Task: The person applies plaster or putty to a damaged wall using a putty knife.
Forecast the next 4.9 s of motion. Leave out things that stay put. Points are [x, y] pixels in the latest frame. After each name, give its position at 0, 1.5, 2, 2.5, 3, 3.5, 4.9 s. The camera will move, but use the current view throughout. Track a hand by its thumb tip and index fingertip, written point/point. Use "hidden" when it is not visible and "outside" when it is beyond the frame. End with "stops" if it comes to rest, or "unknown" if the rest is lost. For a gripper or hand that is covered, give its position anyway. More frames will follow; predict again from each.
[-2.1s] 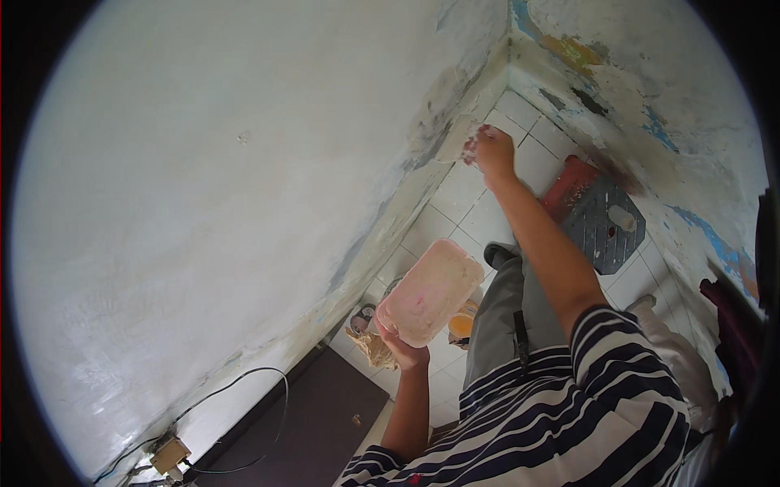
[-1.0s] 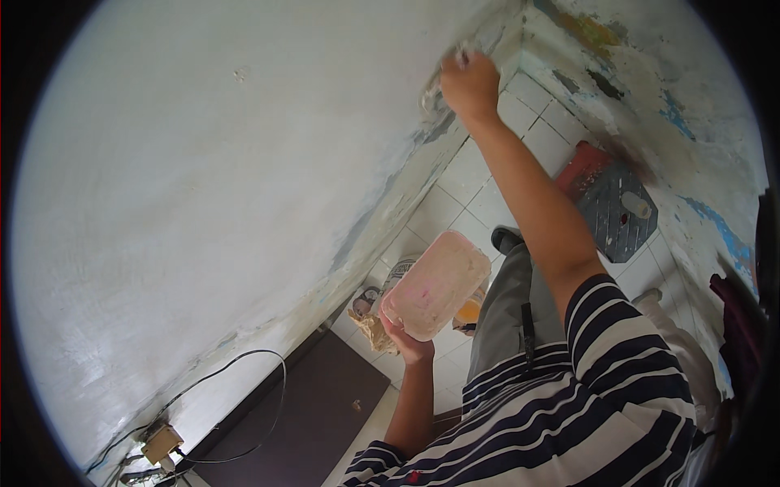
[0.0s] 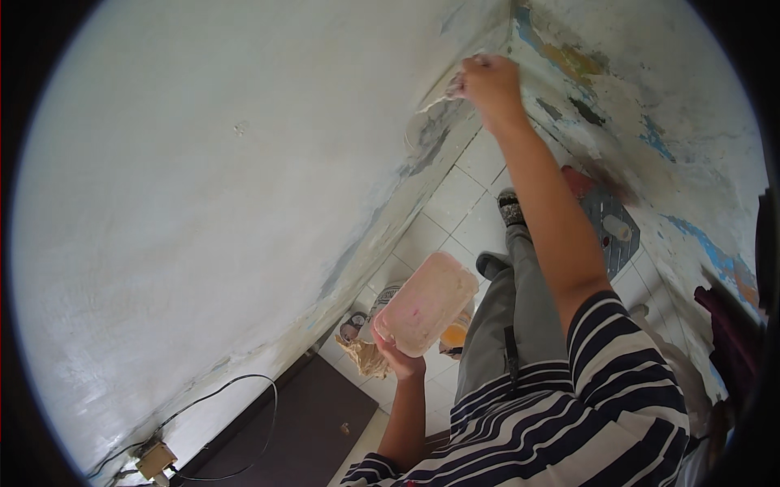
wide red-handled putty knife: [448, 88] [429, 102] [430, 104] [434, 110] [447, 88] [445, 108] [462, 129]
left hand: [379, 341]/[384, 311] [378, 347]/[384, 319] [385, 340]/[388, 313] [388, 343]/[393, 314] [383, 348]/[389, 316] [379, 345]/[386, 311] [387, 327]/[389, 300]
right hand: [476, 79]/[473, 83] [447, 92]/[453, 89] [451, 86]/[451, 85] [451, 94]/[448, 97] [462, 76]/[459, 76] [459, 91]/[464, 88] [466, 125]/[466, 121]

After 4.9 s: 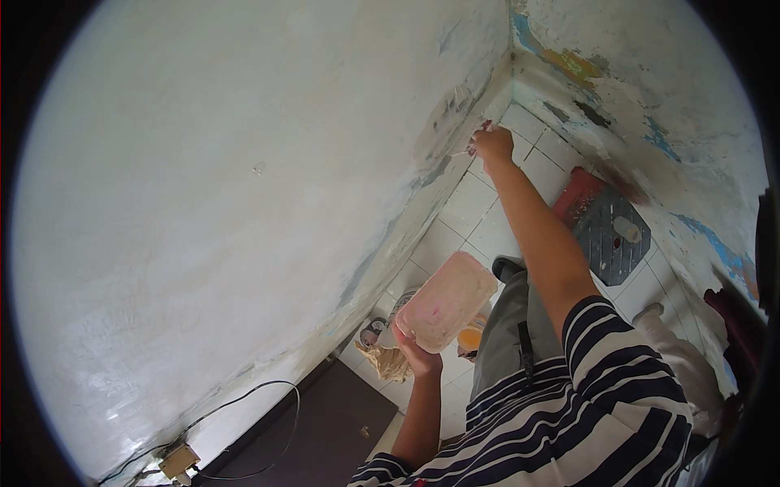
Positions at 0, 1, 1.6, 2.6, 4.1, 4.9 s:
pink plastic putty tub: [445, 302] [447, 299] [446, 302] [447, 297] [447, 298] [438, 257]
wide red-handled putty knife: [470, 139] [490, 130] [446, 111] [471, 96] [514, 128] [451, 281]
left hand: [402, 334]/[404, 308] [402, 333]/[405, 304] [403, 328]/[406, 305] [403, 327]/[405, 300] [401, 332]/[407, 303] [400, 288]/[384, 247]
right hand: [474, 135]/[474, 130] [493, 118]/[493, 117] [461, 99]/[460, 102] [488, 95]/[483, 98] [540, 134]/[535, 136] [481, 280]/[463, 278]

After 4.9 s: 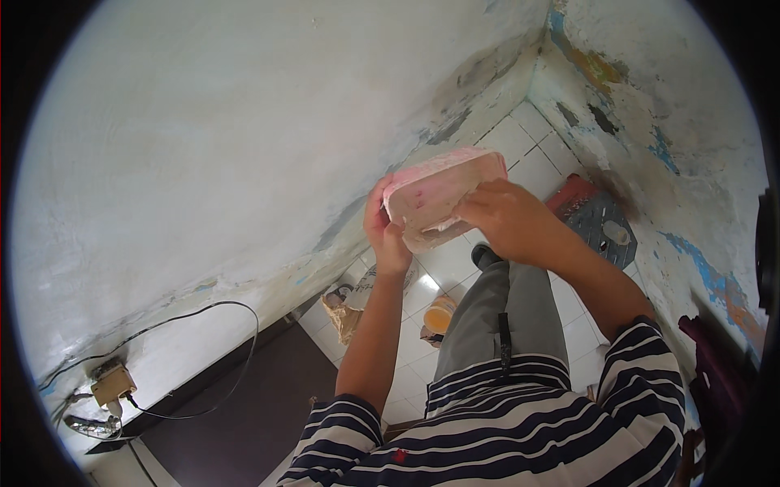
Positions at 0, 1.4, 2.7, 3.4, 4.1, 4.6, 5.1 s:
pink plastic putty tub: [441, 195] [434, 227] [441, 241] stops
wide red-handled putty knife: [453, 217] [499, 98] [470, 71] [494, 96] [500, 70] [501, 93] [501, 84]
left hand: [397, 218]/[387, 176] [391, 234]/[393, 217] [403, 254]/[402, 231] [405, 252]/[405, 232] [402, 247]/[403, 227] [405, 254]/[406, 232] [407, 258]/[407, 235]
right hand: [483, 221]/[466, 214] [504, 92]/[502, 92] [493, 61]/[493, 64] [500, 76]/[505, 80] [515, 61]/[512, 70] [514, 79]/[510, 86] [507, 63]/[508, 70]

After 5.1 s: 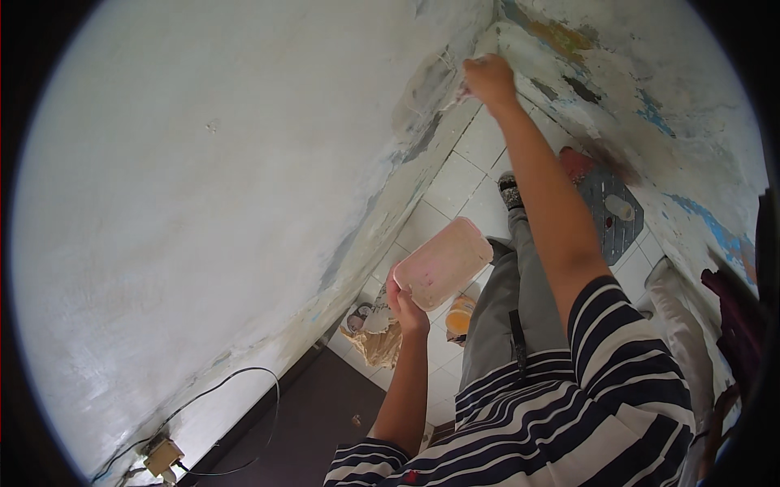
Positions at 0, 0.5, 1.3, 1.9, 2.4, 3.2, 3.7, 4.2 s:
pink plastic putty tub: [442, 263] [443, 264] [442, 258] [442, 250] [439, 264] [436, 270] [442, 273] [440, 280]
wide red-handled putty knife: [461, 85] [462, 98] [478, 51] [490, 99] [465, 109] [449, 87] [446, 112] [449, 138]
left hand: [406, 287]/[402, 263] [405, 287]/[401, 263] [403, 281]/[397, 257] [404, 274]/[396, 250] [399, 286]/[393, 266] [402, 297]/[397, 272] [406, 298]/[401, 273] [401, 302]/[398, 282]
right hand: [461, 61]/[464, 68] [462, 69]/[467, 79] [502, 45]/[494, 52] [502, 84]/[500, 93] [464, 88]/[463, 94] [476, 78]/[476, 84] [469, 104]/[462, 107] [464, 124]/[457, 129]

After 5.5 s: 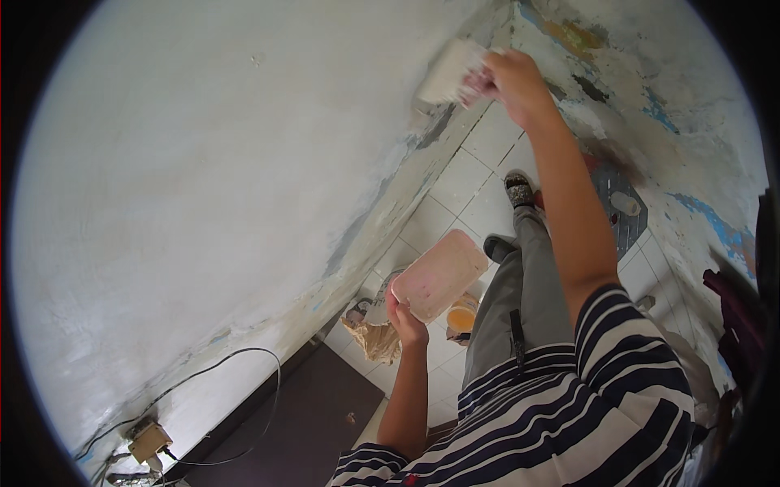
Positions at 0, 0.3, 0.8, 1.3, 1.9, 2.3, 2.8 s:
pink plastic putty tub: [439, 275] [443, 266] [446, 259] [447, 256] [450, 257] [454, 254] [457, 254]
wide red-handled putty knife: [456, 75] [440, 97] [437, 84] [432, 109] [434, 80] [436, 84] [437, 92]
left hand: [405, 300]/[401, 276] [409, 291]/[404, 266] [409, 278]/[404, 258] [412, 280]/[407, 258] [411, 278]/[408, 257] [417, 278]/[413, 254] [418, 273]/[411, 256]
right hand: [482, 62]/[475, 67] [450, 79]/[451, 86] [441, 58]/[439, 69] [443, 88]/[439, 93] [462, 64]/[460, 73] [449, 69]/[449, 75] [448, 77]/[447, 83]

